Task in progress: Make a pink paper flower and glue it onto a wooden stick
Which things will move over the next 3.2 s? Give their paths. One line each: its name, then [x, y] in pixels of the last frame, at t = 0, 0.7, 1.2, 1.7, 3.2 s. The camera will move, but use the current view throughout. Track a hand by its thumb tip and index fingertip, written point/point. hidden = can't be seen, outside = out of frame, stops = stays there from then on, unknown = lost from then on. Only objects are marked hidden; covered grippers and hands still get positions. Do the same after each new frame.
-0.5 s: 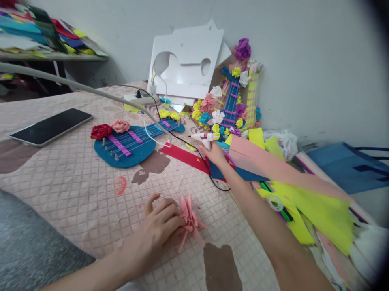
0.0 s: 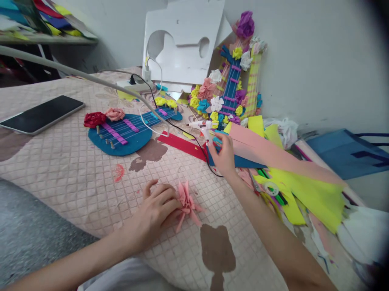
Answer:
left hand: [183, 209]/[183, 213] [183, 209]/[183, 210] [181, 205]/[186, 199] [181, 206]/[186, 199] [180, 206]/[188, 197]
right hand: [210, 146]/[212, 136] [193, 208]/[195, 184] [193, 209]/[194, 186] [197, 207]/[196, 185] [194, 210]/[192, 187]

